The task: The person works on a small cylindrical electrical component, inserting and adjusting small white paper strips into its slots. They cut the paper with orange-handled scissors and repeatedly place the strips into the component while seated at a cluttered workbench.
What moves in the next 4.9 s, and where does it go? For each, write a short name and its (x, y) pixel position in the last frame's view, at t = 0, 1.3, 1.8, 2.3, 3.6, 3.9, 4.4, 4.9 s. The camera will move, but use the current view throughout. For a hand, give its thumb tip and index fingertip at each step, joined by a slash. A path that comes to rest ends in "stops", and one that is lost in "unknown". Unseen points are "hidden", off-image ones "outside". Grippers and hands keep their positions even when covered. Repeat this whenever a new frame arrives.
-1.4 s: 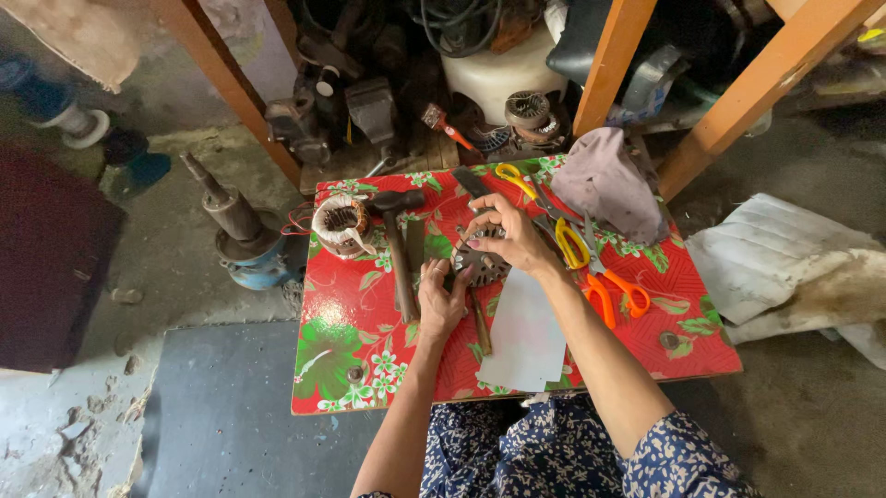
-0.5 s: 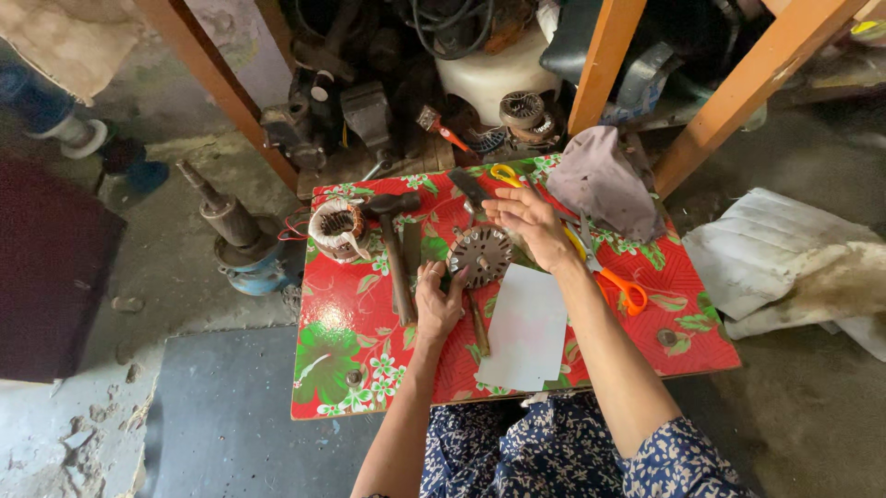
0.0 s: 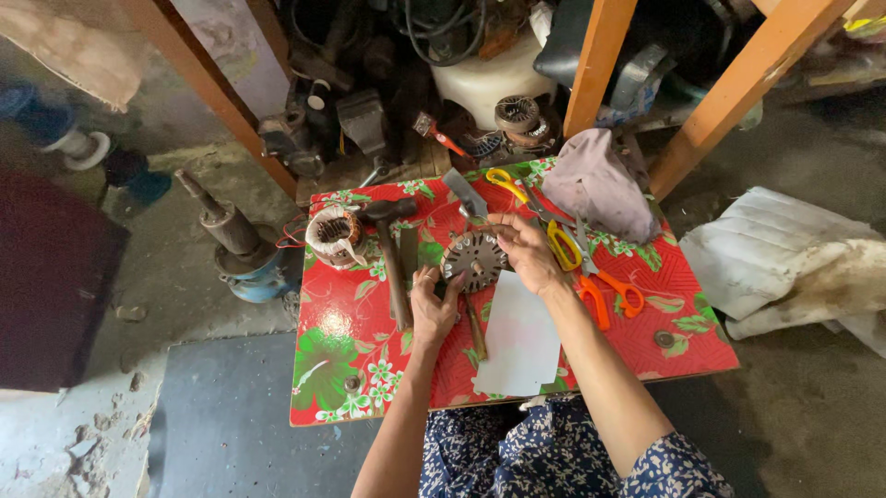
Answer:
left hand: (461, 278)/(445, 283) (459, 276)/(442, 285) (465, 279)/(442, 282) (462, 290)/(441, 257) (469, 279)/(450, 270) stops
right hand: (498, 240)/(490, 220) (490, 250)/(498, 216) (485, 259)/(482, 220) (489, 253)/(481, 202) (473, 261)/(466, 242) (473, 249)/(469, 220) (467, 245)/(475, 245) (459, 248)/(465, 245)

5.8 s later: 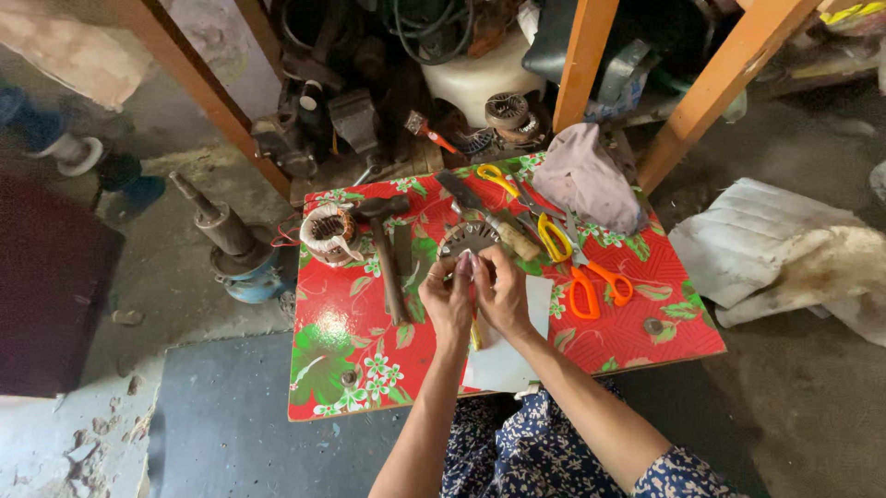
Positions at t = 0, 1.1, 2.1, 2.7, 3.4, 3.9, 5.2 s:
small white paper strip: (468, 257) (462, 257) (464, 258) (461, 262) (453, 244) (453, 247) hidden
left hand: (465, 258)/(470, 261) (456, 251)/(464, 272) (456, 256)/(465, 264) (450, 258)/(457, 263) (462, 273)/(444, 256) stops
right hand: (476, 257)/(481, 263) (477, 264)/(472, 256) (471, 265)/(473, 260) (465, 266)/(467, 264) (462, 239)/(461, 239) (460, 238)/(464, 238) (460, 247)/(445, 227)

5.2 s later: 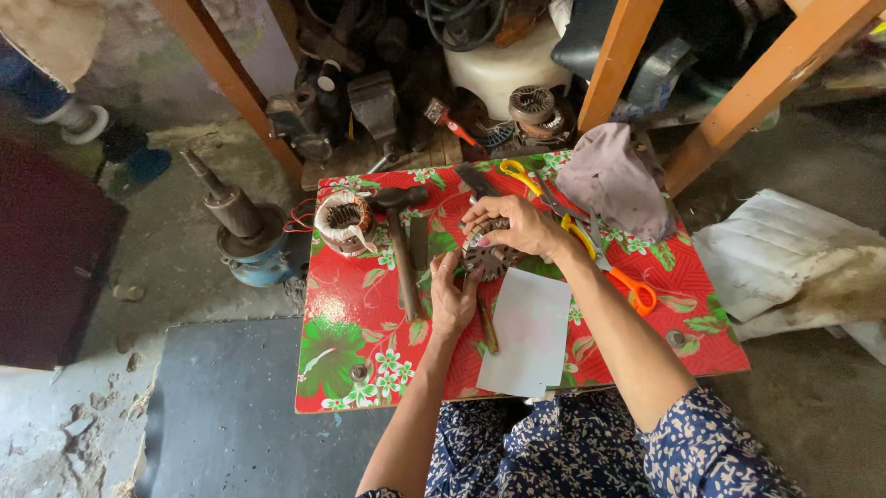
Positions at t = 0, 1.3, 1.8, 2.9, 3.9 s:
right hand: (483, 245)/(469, 223) (480, 240)/(469, 206) (477, 241)/(474, 206) (523, 237)/(529, 216) (507, 244)/(515, 217)

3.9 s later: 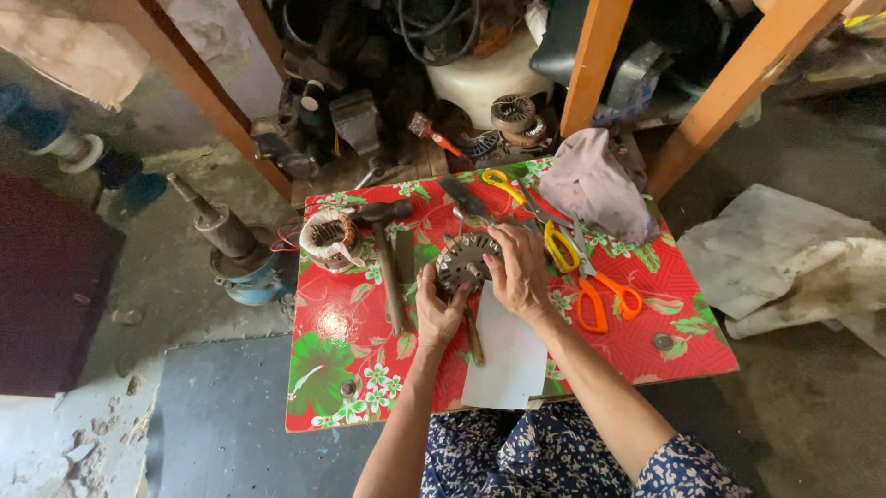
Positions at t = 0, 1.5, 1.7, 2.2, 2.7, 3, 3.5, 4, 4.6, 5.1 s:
small white paper strip: hidden hidden hidden hidden hidden (476, 248) (470, 258) (467, 259) (476, 262) (476, 268)
left hand: (467, 287)/(445, 263) (468, 282)/(443, 269) (470, 284)/(443, 267) (472, 284)/(442, 268) (468, 284)/(442, 266) (449, 279)/(426, 258) (465, 261)/(474, 255) (460, 265)/(480, 269) (470, 264)/(475, 266) (467, 265)/(468, 260)
right hand: (487, 255)/(493, 228) (476, 235)/(469, 221) (480, 236)/(484, 226) (477, 240)/(480, 238) (478, 244)/(478, 241) (481, 248)/(488, 248) (476, 268)/(479, 260) (482, 256)/(477, 253) (481, 262)/(484, 259) (483, 268)/(481, 263)

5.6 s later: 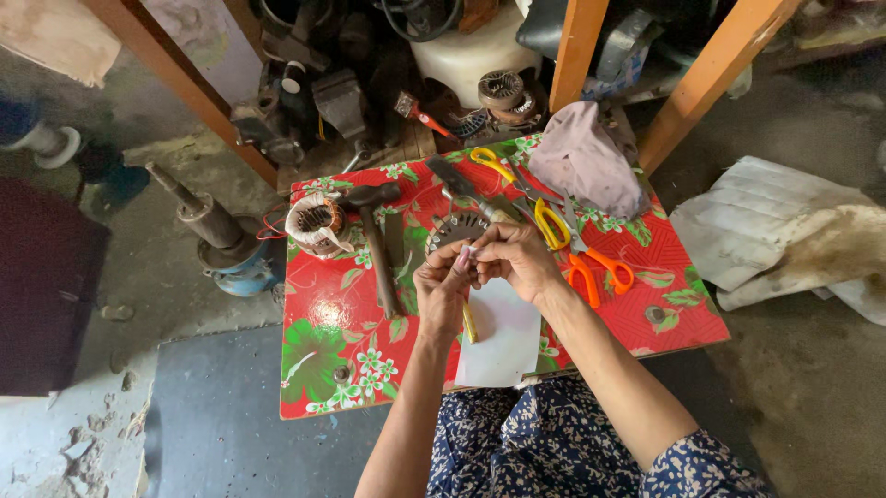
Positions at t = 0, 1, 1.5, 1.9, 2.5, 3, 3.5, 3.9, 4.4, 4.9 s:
small white paper strip: (471, 252) (471, 235) (468, 221) (471, 220) (473, 217) (466, 218) hidden hidden hidden hidden
left hand: (464, 256)/(471, 246) (439, 244)/(448, 238) (448, 258)/(432, 245) (452, 257)/(435, 244) (461, 264)/(442, 252) stops
right hand: (483, 250)/(480, 248) (473, 237)/(476, 237) (470, 220)/(475, 219) (473, 217)/(478, 219) (475, 214)/(480, 215) (468, 217)/(476, 220) (471, 225)/(472, 205) (464, 227)/(455, 209) (463, 223)/(456, 216) (466, 227)/(460, 215)

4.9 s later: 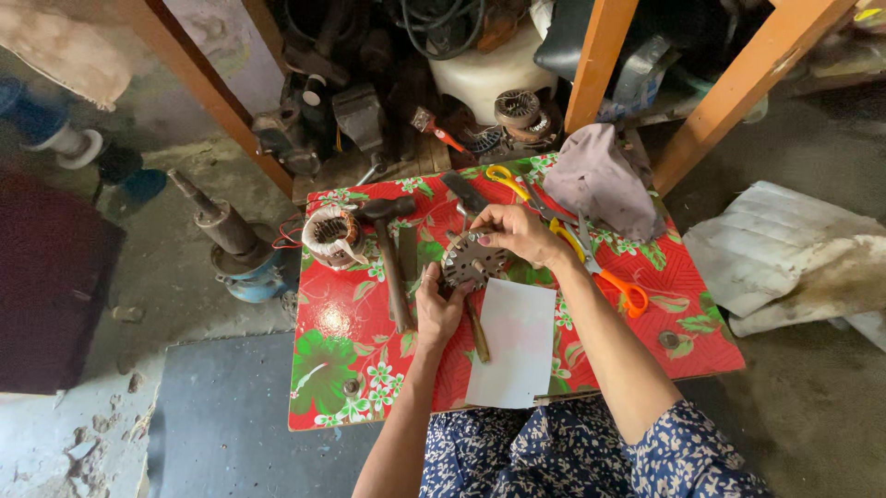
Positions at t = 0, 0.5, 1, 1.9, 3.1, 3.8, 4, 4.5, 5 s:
right hand: (479, 243)/(474, 232) (478, 244)/(474, 236) (479, 249)/(472, 225) (471, 247)/(466, 238) (474, 248)/(471, 232) (469, 248)/(467, 233) (471, 251)/(468, 237) (478, 240)/(466, 216) (502, 247)/(495, 234)

